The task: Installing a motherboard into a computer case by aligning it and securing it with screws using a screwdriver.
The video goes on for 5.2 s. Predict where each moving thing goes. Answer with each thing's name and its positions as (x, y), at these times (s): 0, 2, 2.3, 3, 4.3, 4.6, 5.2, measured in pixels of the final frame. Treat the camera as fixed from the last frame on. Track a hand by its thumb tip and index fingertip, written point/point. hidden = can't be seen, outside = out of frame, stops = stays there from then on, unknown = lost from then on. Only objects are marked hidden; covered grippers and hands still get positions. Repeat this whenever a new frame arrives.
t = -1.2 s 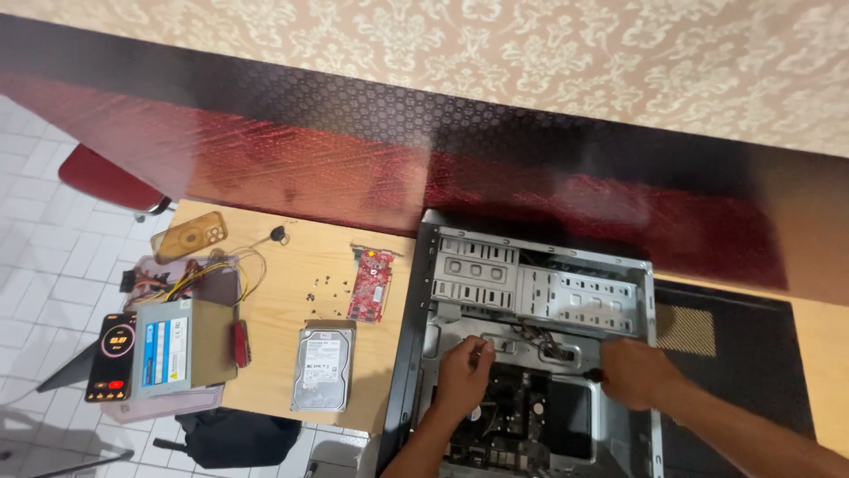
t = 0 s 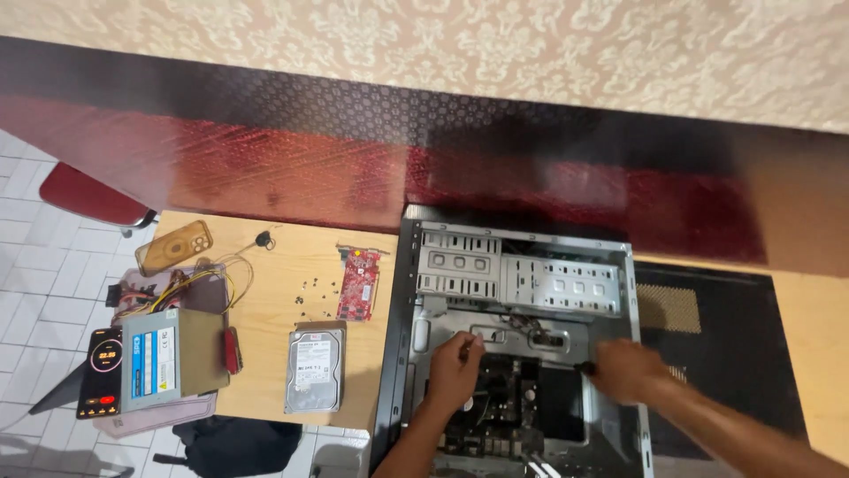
red-handled screwdriver: (585, 368) (493, 404) (488, 404) (502, 407) (544, 383) (562, 381) (635, 386)
left hand: (480, 338)/(484, 354) (392, 358)/(412, 371) (376, 352)/(403, 364) (398, 345)/(418, 347) (430, 342)/(436, 343) (453, 344)/(458, 347) (468, 341)/(482, 341)
right hand: (585, 370)/(604, 386) (506, 426)/(503, 397) (497, 427)/(493, 400) (507, 428)/(504, 402) (581, 383)/(574, 379) (597, 382)/(592, 382) (669, 385)/(683, 386)

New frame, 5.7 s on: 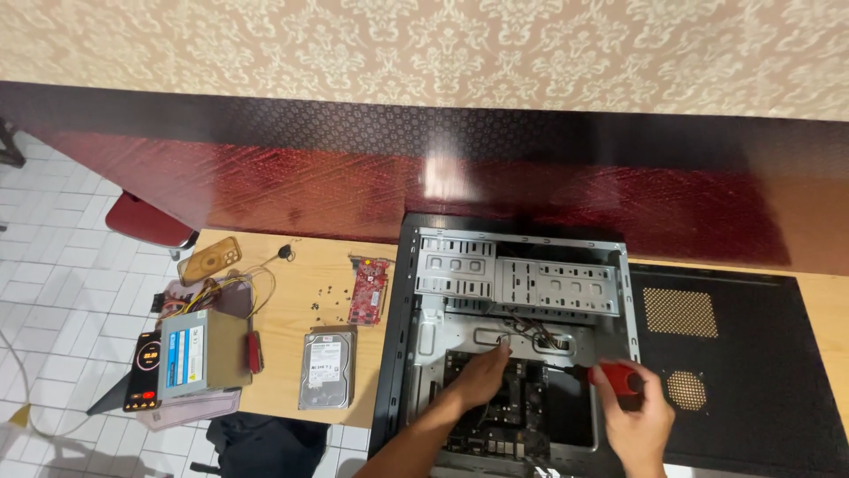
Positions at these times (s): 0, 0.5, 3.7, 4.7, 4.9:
red-handled screwdriver: (594, 376) (587, 370) (572, 344) (563, 354) (565, 349)
right hand: (600, 378)/(621, 364) (584, 373)/(603, 359) (561, 353)/(570, 335) (553, 366)/(565, 343) (552, 350)/(575, 346)

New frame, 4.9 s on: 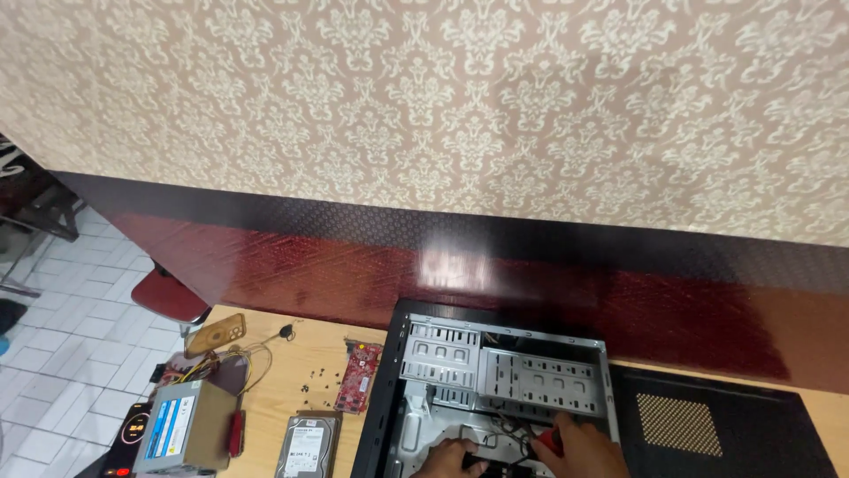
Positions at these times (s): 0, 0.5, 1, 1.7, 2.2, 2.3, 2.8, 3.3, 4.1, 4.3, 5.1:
red-handled screwdriver: (543, 443) (540, 453) (536, 454) (534, 451) (532, 449) (531, 449) (533, 451) (525, 454) (529, 449) (528, 450) (535, 455)
left hand: (487, 462)/(477, 451) (488, 464)/(479, 455) (490, 465)/(479, 452) (488, 466)/(475, 443) (486, 473)/(469, 463) (485, 474)/(468, 465) (488, 469)/(476, 454) (490, 469)/(475, 453) (486, 474)/(462, 472) (486, 474)/(466, 466) (484, 469)/(469, 448)
right hand: (529, 444)/(554, 442) (523, 455)/(547, 438) (525, 469)/(544, 446) (521, 462)/(543, 445) (518, 460)/(540, 444) (518, 460)/(539, 444) (518, 453)/(543, 431) (513, 462)/(527, 446) (519, 446)/(538, 443) (520, 444)/(537, 447) (532, 458)/(550, 446)

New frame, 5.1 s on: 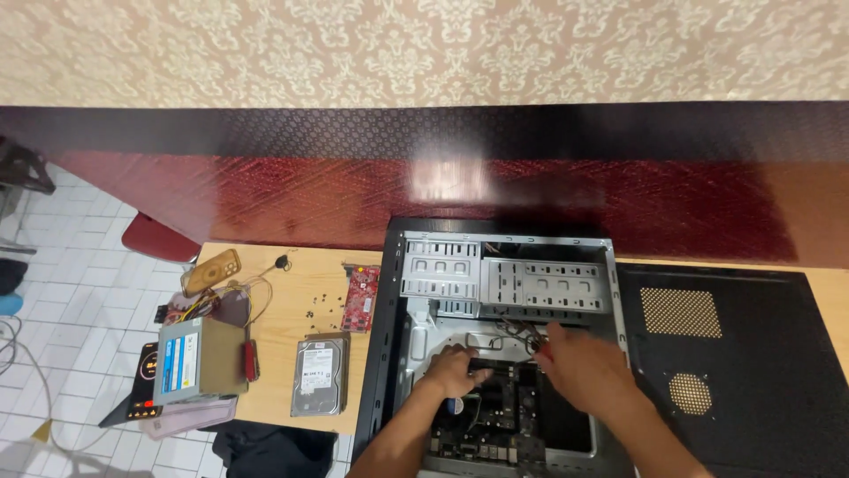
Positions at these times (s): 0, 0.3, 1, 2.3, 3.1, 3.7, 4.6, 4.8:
red-handled screwdriver: (541, 355) (543, 357) (530, 361) (522, 356) (528, 359) (530, 355) (542, 350) (539, 347)
left hand: (492, 370)/(476, 352) (480, 356)/(465, 353) (467, 330)/(459, 342) (506, 381)/(498, 360) (506, 389)/(501, 366) (502, 393)/(496, 359) (491, 369)/(478, 355) (492, 365)/(480, 352)
right hand: (539, 358)/(556, 346) (536, 359)/(559, 348) (529, 375)/(536, 352) (533, 366)/(539, 353) (526, 364)/(547, 350) (524, 358)/(549, 343) (544, 369)/(556, 345) (541, 361)/(552, 338)

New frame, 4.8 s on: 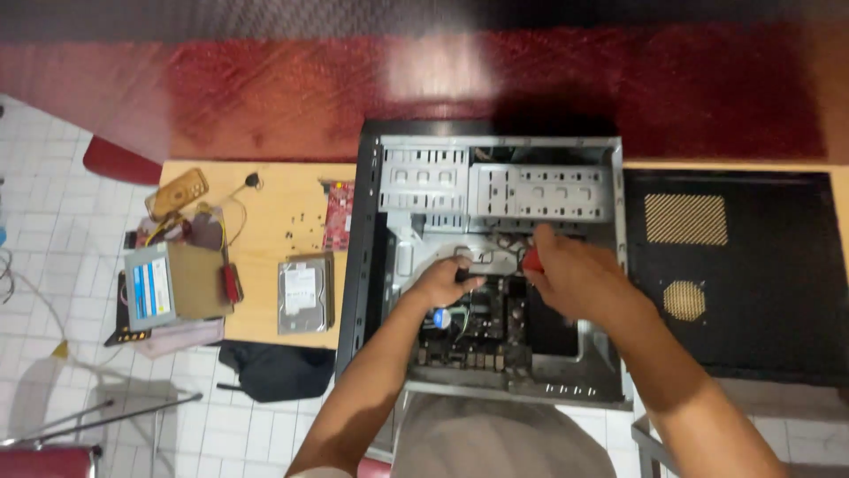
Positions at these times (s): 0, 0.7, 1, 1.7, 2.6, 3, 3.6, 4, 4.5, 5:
red-handled screwdriver: (529, 263) (506, 256) (504, 258) (519, 262) (528, 272) stops
left hand: (481, 281)/(468, 269) outside outside outside/(516, 476) (429, 304)/(425, 275) (424, 307)/(421, 271) (424, 305)/(422, 271) (424, 301)/(425, 271) (426, 302)/(428, 273) (425, 298)/(424, 281)
right hand: (530, 278)/(545, 252) (508, 269)/(518, 228) (508, 268)/(518, 225) (521, 275)/(534, 243) (530, 291)/(542, 254) (534, 285)/(546, 243) (532, 286)/(541, 257) (532, 278)/(540, 251) (531, 279)/(546, 249) (527, 281)/(543, 257)

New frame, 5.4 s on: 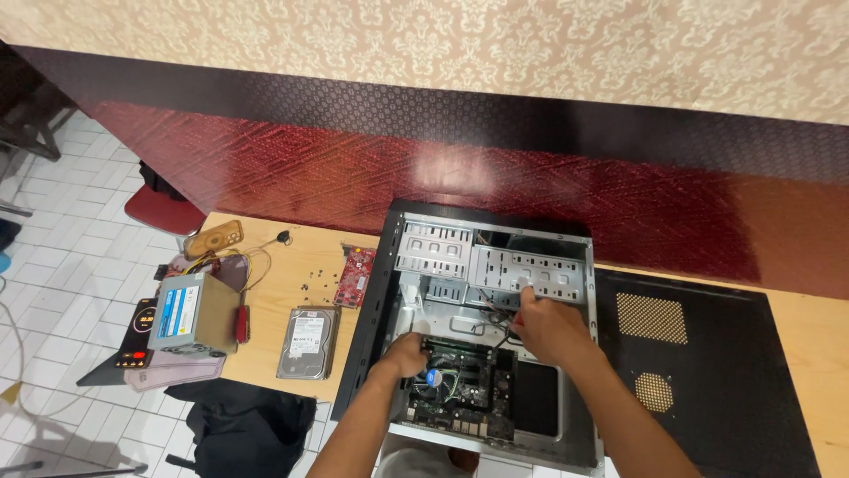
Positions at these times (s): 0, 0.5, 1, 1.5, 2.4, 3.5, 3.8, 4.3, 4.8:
left hand: (427, 353)/(423, 352) (425, 356)/(426, 342) (426, 352)/(430, 343) (425, 353)/(427, 336) (424, 351)/(423, 330) (416, 353)/(418, 343) stops

